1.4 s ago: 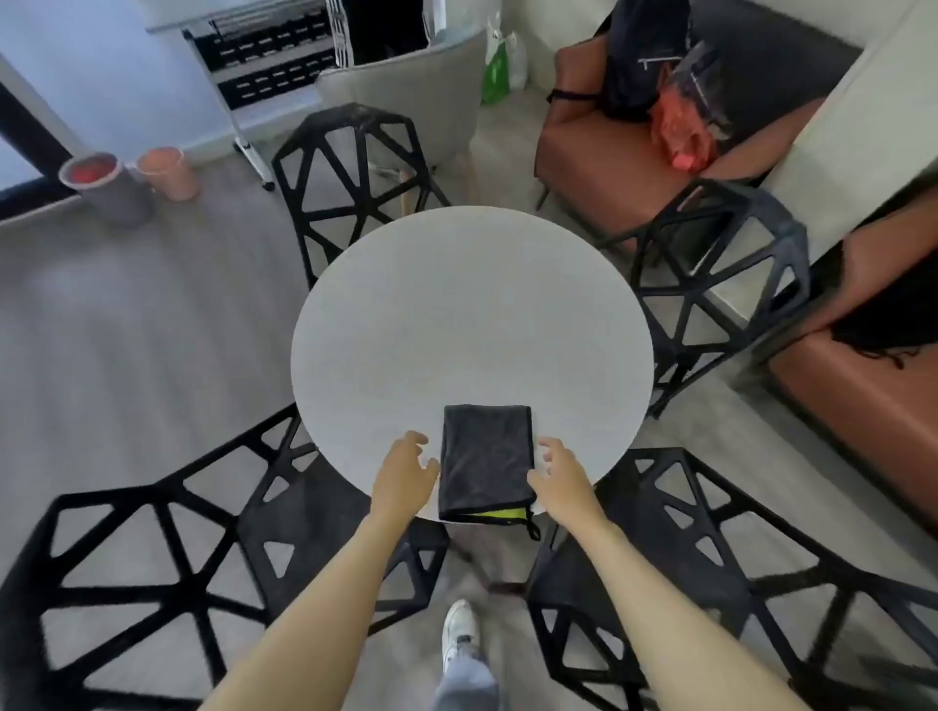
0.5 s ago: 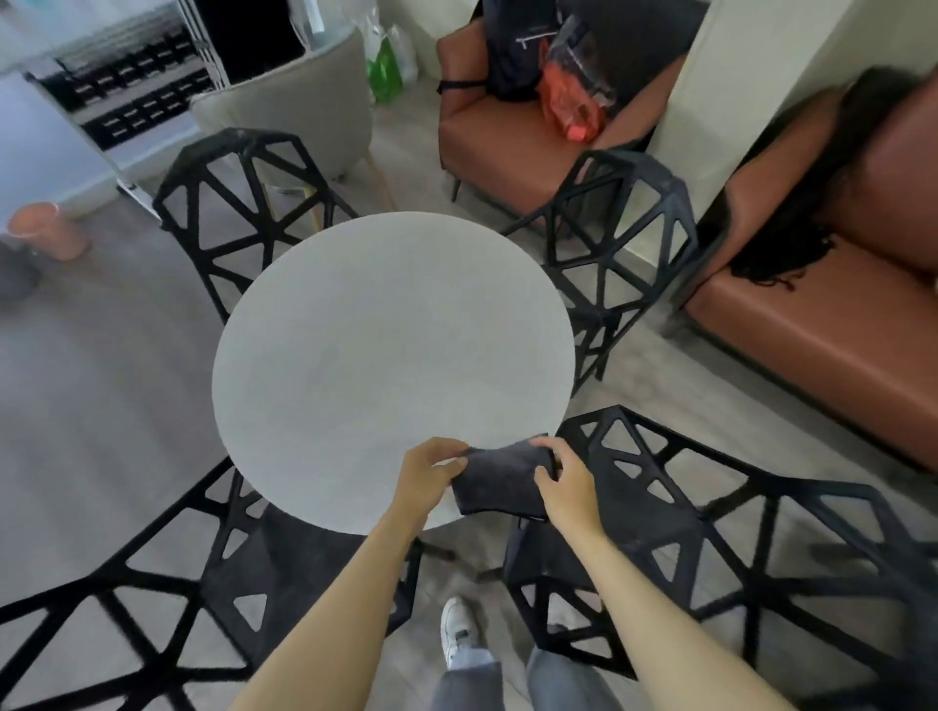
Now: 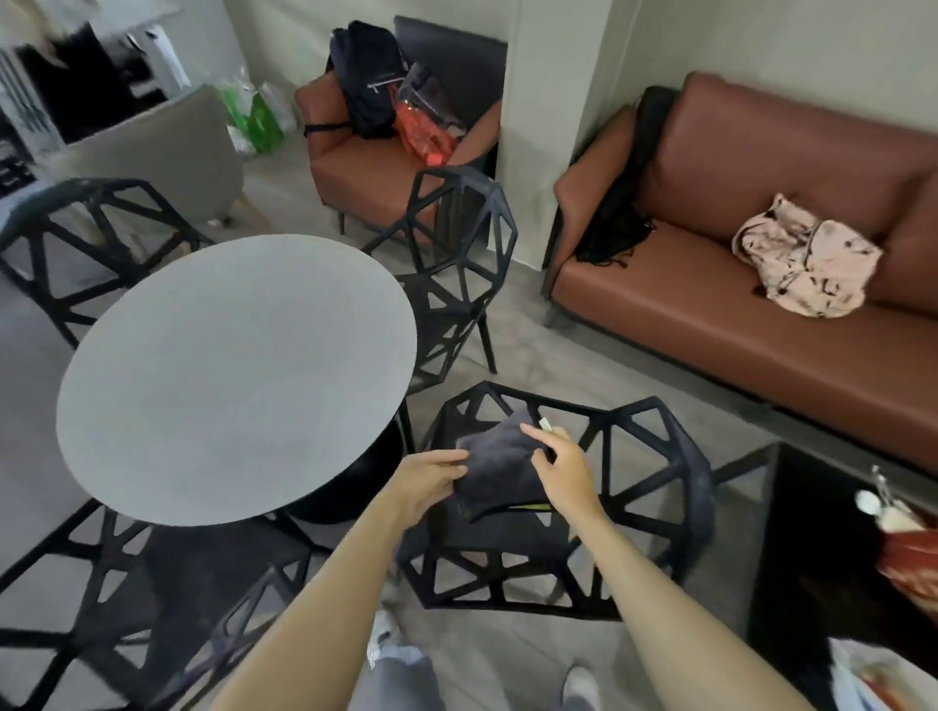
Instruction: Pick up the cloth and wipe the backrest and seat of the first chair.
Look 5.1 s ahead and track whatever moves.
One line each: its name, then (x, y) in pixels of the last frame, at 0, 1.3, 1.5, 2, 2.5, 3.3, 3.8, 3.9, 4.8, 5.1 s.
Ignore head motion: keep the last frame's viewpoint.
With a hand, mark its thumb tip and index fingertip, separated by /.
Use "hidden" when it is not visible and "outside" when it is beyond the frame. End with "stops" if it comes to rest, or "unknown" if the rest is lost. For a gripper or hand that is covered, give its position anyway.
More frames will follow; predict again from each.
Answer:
dark gray cloth with yellow-green underside: (501, 469) (701, 544) (688, 530) (687, 481) (684, 559) (680, 557) (706, 502) (707, 521) (689, 435) (682, 432)
left hand: (466, 477)/(472, 460) (634, 548)/(637, 542) (602, 606)/(607, 581) (670, 627)/(626, 576) (669, 624)/(626, 553) (668, 598)/(634, 545) (674, 618)/(638, 551) (674, 614)/(641, 548) (710, 510)/(658, 449) (748, 552)/(676, 474)
right hand: (538, 451)/(520, 427) (673, 555)/(682, 515) (677, 531)/(673, 502) (670, 477)/(668, 446) (664, 578)/(667, 544) (667, 581)/(665, 583) (697, 526)/(688, 518) (693, 554)/(692, 536) (693, 444)/(674, 419) (683, 440)/(665, 417)

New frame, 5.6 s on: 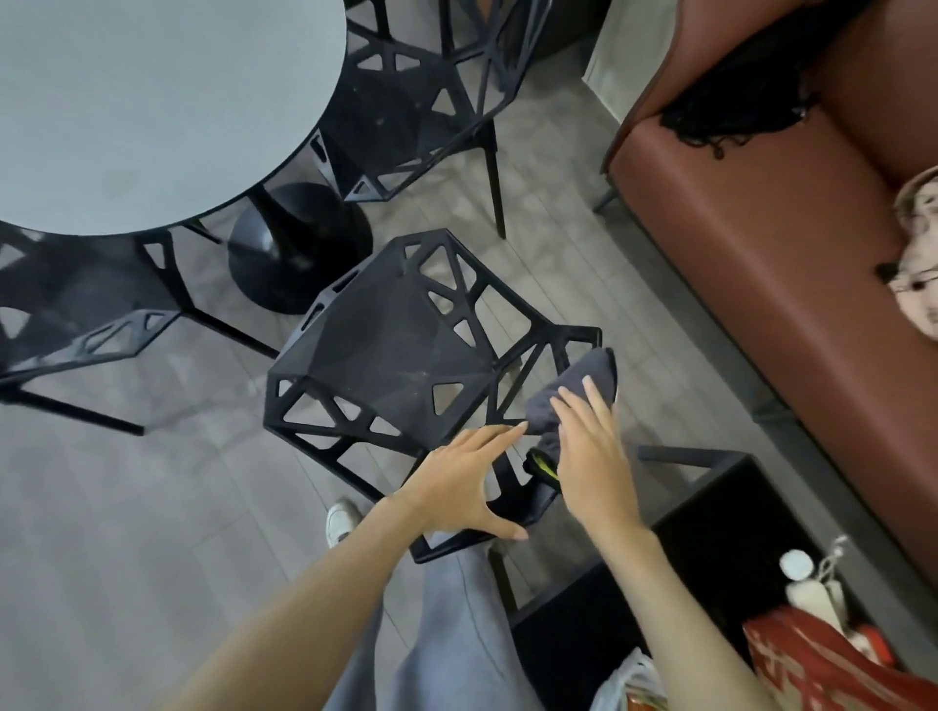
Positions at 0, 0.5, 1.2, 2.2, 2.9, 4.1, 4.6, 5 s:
dark gray cloth with yellow-green underside: (569, 408) (574, 343) (572, 362) (576, 348) (568, 378) (523, 429) (520, 428) (551, 421)
left hand: (530, 534)/(524, 421) (526, 528)/(504, 414) (503, 439)/(478, 421) (512, 439)/(486, 393) (514, 440)/(481, 389) (468, 461)/(480, 424) (480, 464)/(474, 425) (478, 460)/(465, 427)
right hand: (567, 432)/(560, 393) (555, 346)/(564, 329) (549, 415)/(557, 383) (542, 376)/(547, 328) (560, 408)/(564, 386) (507, 439)/(510, 431) (503, 436)/(503, 433) (540, 440)/(553, 438)

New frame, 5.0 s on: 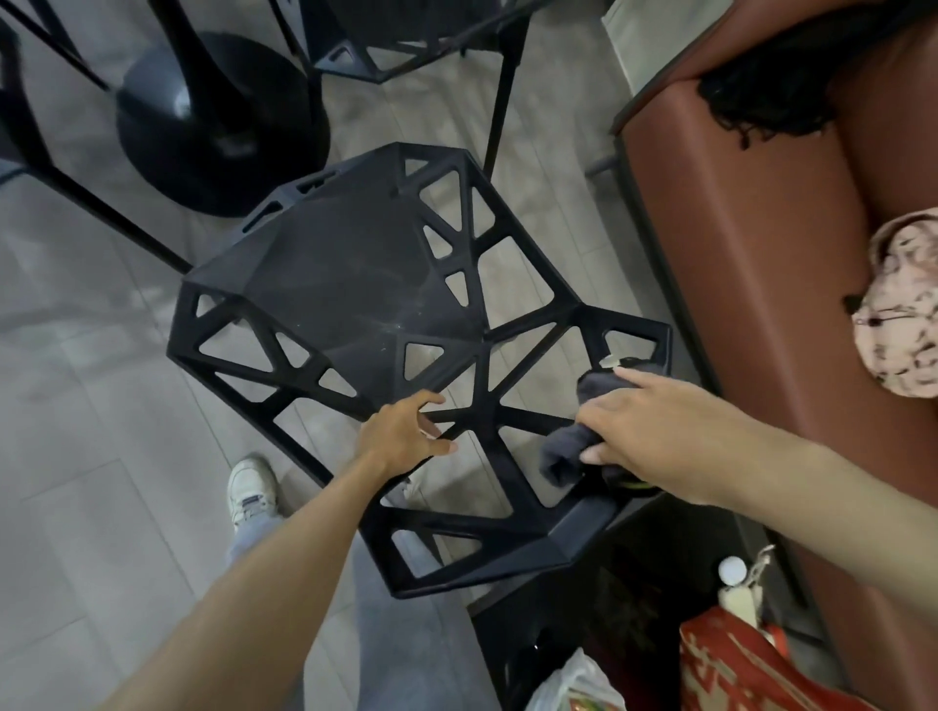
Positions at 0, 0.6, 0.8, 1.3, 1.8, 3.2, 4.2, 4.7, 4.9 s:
dark gray cloth with yellow-green underside: (598, 425) (509, 419) (510, 420) (494, 435) (510, 488) (457, 520) (398, 527) (419, 472) (381, 490)
left hand: (458, 446)/(443, 402) (448, 455)/(432, 442) (445, 456)/(433, 432) (444, 455)/(419, 436) (444, 454)/(417, 434) (331, 444)/(340, 430) (324, 463)/(343, 430) (323, 462)/(335, 416) (326, 461)/(330, 409)
right hand: (580, 449)/(596, 447) (492, 413)/(498, 408) (495, 408)/(507, 408) (479, 434)/(493, 429) (501, 490)/(509, 477) (462, 524)/(440, 506) (377, 557)/(361, 538) (417, 478)/(412, 466) (377, 505)/(377, 499)

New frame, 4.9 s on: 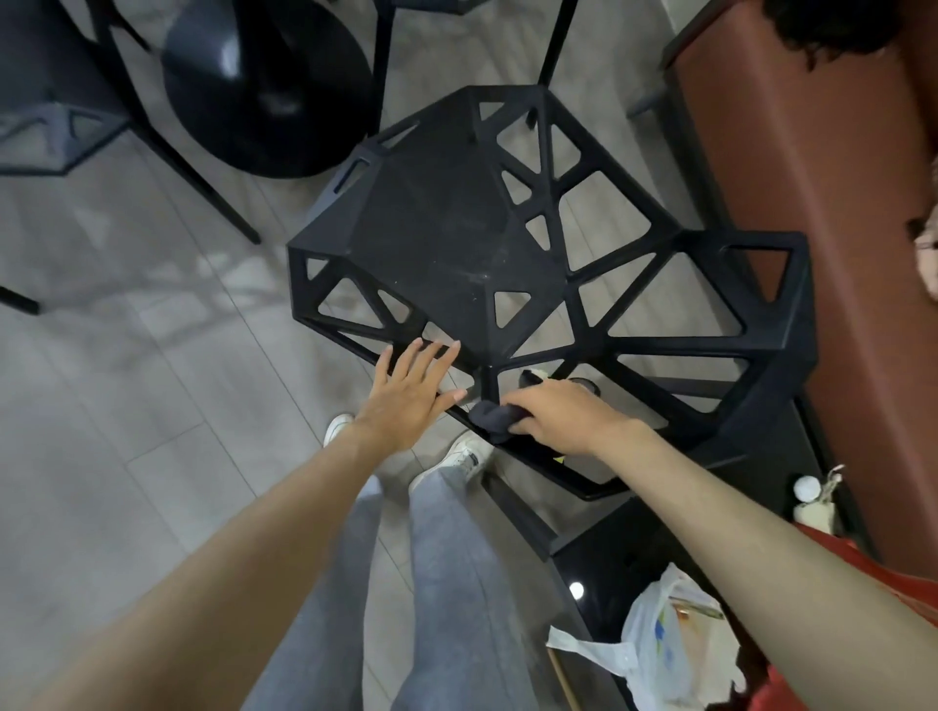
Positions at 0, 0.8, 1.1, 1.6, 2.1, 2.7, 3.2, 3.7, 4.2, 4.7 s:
dark gray cloth with yellow-green underside: (516, 410) (569, 334) (571, 359) (600, 338) (619, 302) (684, 239) (593, 278) (685, 233) (579, 271) (573, 319)
left hand: (456, 389)/(448, 344) (444, 341)/(431, 358) (443, 339)/(418, 342) (442, 342)/(415, 339) (441, 343)/(418, 340) (442, 342)/(421, 338) (439, 344)/(423, 339) (443, 347)/(427, 345) (427, 344)/(424, 343) (426, 346)/(425, 345)
right hand: (515, 424)/(512, 419) (590, 320)/(563, 326) (570, 369)/(552, 368) (607, 337)/(584, 341) (615, 310)/(599, 295) (661, 256)/(653, 245) (580, 290)/(568, 276) (657, 241)/(658, 240) (585, 267)/(578, 264) (569, 321)/(558, 321)

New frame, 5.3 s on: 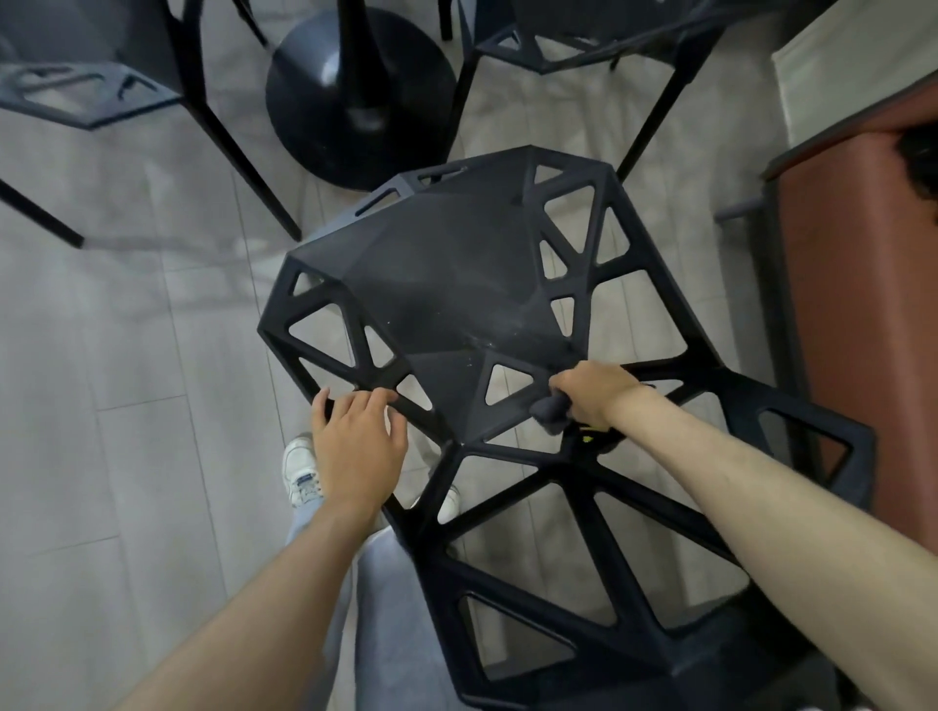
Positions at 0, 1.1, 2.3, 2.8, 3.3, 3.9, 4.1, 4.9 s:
dark gray cloth with yellow-green underside: (572, 408) (573, 401) (571, 446) (490, 438) (571, 456) (466, 458) (452, 491) (421, 497)
left hand: (391, 407)/(392, 403) (393, 407)/(392, 407) (392, 407)/(394, 403) (393, 407)/(396, 404) (405, 412)/(396, 414) (384, 372)/(385, 383) (385, 372)/(385, 386) (381, 374)/(381, 392)
right hand: (572, 401)/(565, 397) (572, 398)/(564, 388) (558, 434)/(550, 415) (474, 433)/(470, 422) (574, 457)/(569, 455) (466, 464)/(463, 457) (448, 504)/(445, 491) (420, 492)/(419, 480)

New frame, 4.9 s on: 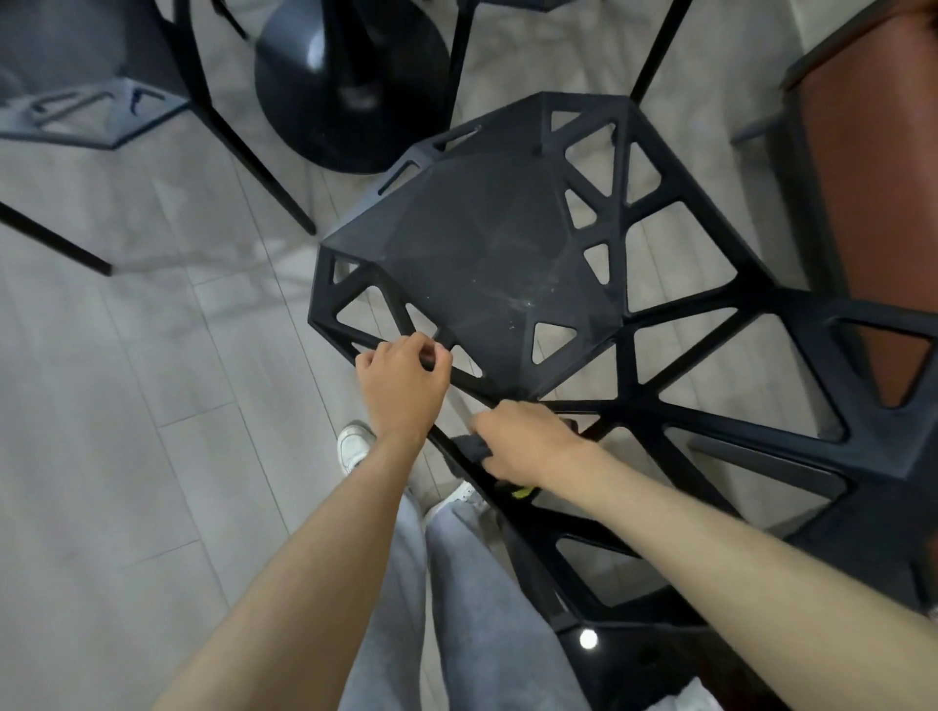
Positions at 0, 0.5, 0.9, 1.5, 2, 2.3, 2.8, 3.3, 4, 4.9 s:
dark gray cloth with yellow-green underside: (495, 456) (517, 446) (537, 407) (529, 441) (515, 486) (515, 479) (628, 501) (634, 497) (617, 486) (763, 439)
left hand: (434, 346)/(437, 364) (434, 345)/(437, 365) (434, 347)/(436, 369) (442, 349)/(442, 369) (424, 407)/(421, 371) (426, 412)/(419, 358) (513, 468)/(498, 396) (517, 425)/(518, 393) (528, 281)/(548, 260) (629, 312)/(676, 268)
right hand: (493, 451)/(489, 441) (506, 447)/(499, 423) (510, 403)/(505, 386) (496, 440)/(491, 427) (478, 503)/(482, 476) (484, 510)/(483, 478) (611, 524)/(603, 497) (588, 487)/(610, 473) (582, 461)/(618, 461) (731, 442)/(754, 430)

